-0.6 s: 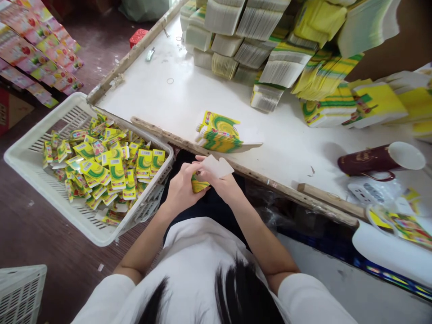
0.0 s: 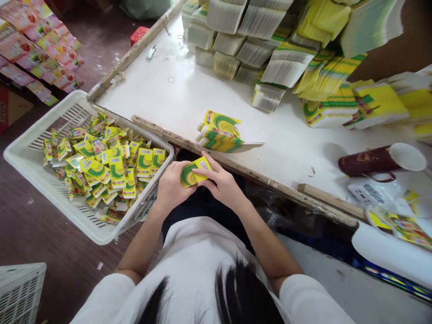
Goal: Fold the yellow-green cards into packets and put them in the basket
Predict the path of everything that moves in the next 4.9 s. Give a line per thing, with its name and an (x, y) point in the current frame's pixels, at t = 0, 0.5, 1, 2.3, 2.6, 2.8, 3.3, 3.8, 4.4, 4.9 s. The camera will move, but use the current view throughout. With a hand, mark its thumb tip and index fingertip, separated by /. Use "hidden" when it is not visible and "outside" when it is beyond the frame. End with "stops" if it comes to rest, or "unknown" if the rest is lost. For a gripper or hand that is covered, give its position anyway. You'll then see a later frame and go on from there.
yellow-green card: (196, 171) (178, 163) (152, 168) stops
yellow-green card: (222, 125) (222, 125) (221, 124) (183, 170) (189, 168) (181, 162) (190, 168) (197, 172) (193, 178) (196, 171)
left hand: (196, 181)/(191, 165) (181, 174)/(168, 156) (178, 172)/(173, 160) (174, 177)/(187, 155) (181, 171)/(188, 156) (173, 161)/(184, 153) (191, 170)/(186, 162) (204, 186)/(198, 158) (203, 183)/(195, 163) (200, 182)/(193, 164)
right hand: (202, 180)/(193, 172) (205, 163)/(211, 135) (229, 137)/(234, 123) (191, 180)/(202, 172) (193, 180)/(204, 168) (188, 185)/(200, 163) (201, 174)/(201, 171) (202, 176)/(201, 159) (197, 182)/(186, 167) (204, 179)/(197, 173)

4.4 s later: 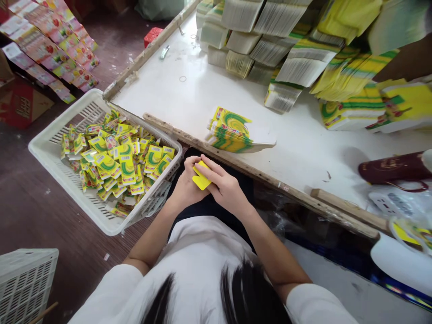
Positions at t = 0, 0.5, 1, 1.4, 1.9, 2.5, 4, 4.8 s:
yellow-green card: (201, 176) (204, 169) (163, 149) (129, 132) stops
yellow-green card: (232, 121) (232, 121) (232, 121) (231, 121) (233, 118) (188, 168) (195, 164) (209, 178)
right hand: (204, 180)/(194, 165) (212, 177)/(204, 172) (242, 129)/(247, 117) (236, 131)/(242, 122) (234, 133)/(247, 121) (192, 178)/(206, 169) (210, 167)/(205, 168) (208, 174)/(203, 153)

